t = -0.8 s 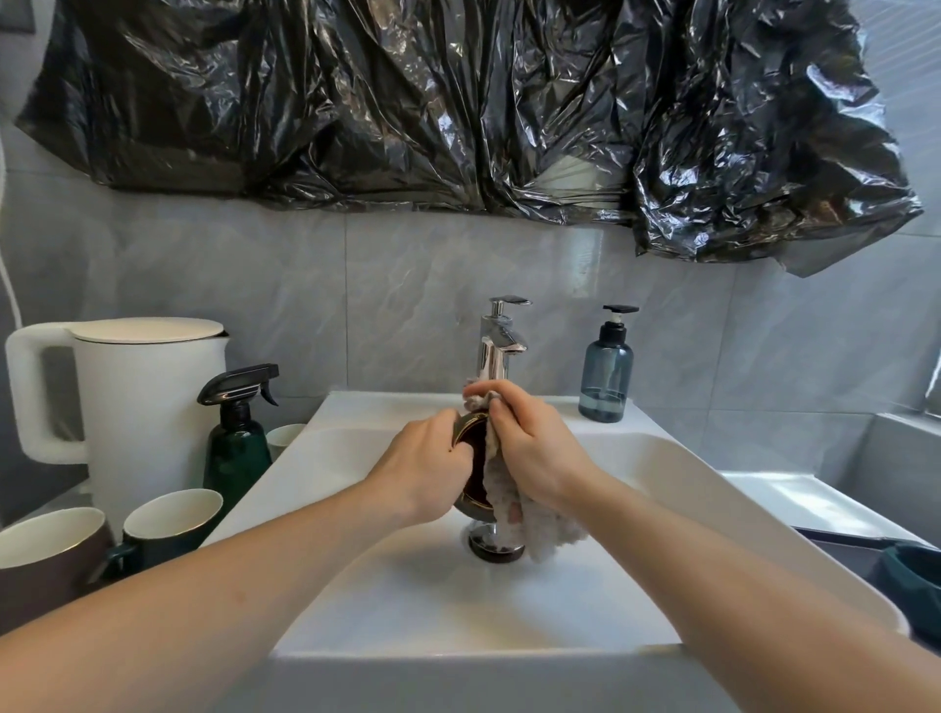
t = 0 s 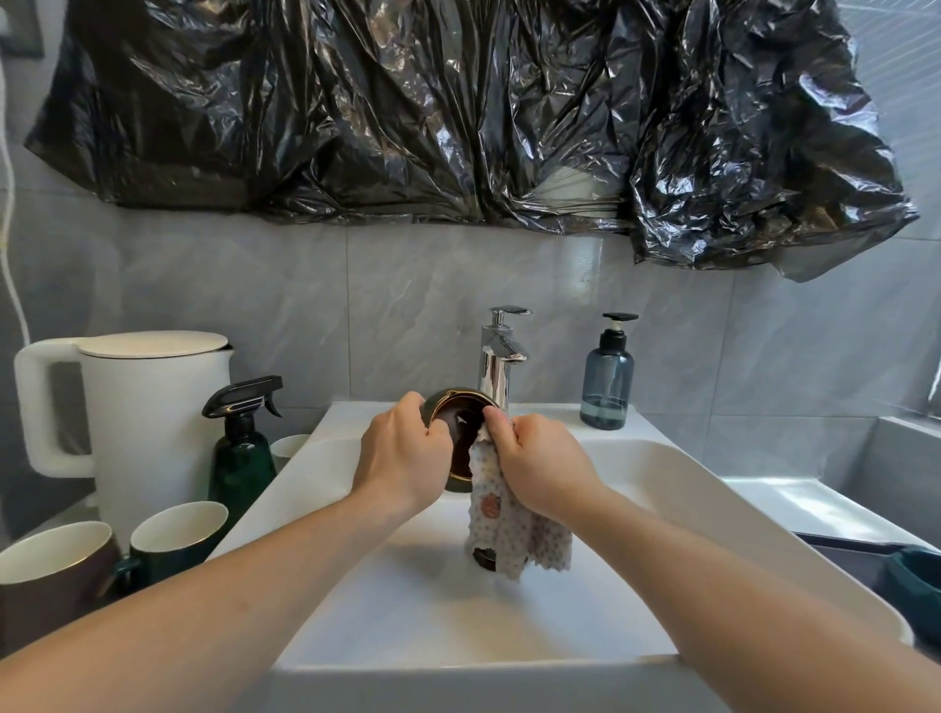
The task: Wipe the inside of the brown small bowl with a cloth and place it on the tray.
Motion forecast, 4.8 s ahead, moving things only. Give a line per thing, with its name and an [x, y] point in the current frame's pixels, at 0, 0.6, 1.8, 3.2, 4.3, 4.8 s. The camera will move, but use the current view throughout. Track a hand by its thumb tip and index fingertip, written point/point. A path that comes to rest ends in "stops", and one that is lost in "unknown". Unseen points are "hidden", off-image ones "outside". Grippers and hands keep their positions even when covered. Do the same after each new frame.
small brown bowl: [459, 438] [437, 411] [474, 482] [354, 379] [538, 461] outside
gray patterned cloth: [515, 517] [486, 508] [540, 518] [429, 409] stops
left hand: [430, 411]/[434, 424] [407, 407]/[415, 417] [457, 449]/[465, 456] [314, 371]/[312, 384] [501, 421]/[512, 466] [682, 552]/[645, 598]
right hand: [487, 403]/[508, 464] [472, 407]/[459, 452] [496, 406]/[503, 453] [439, 351]/[448, 361] [584, 439]/[559, 449] outside

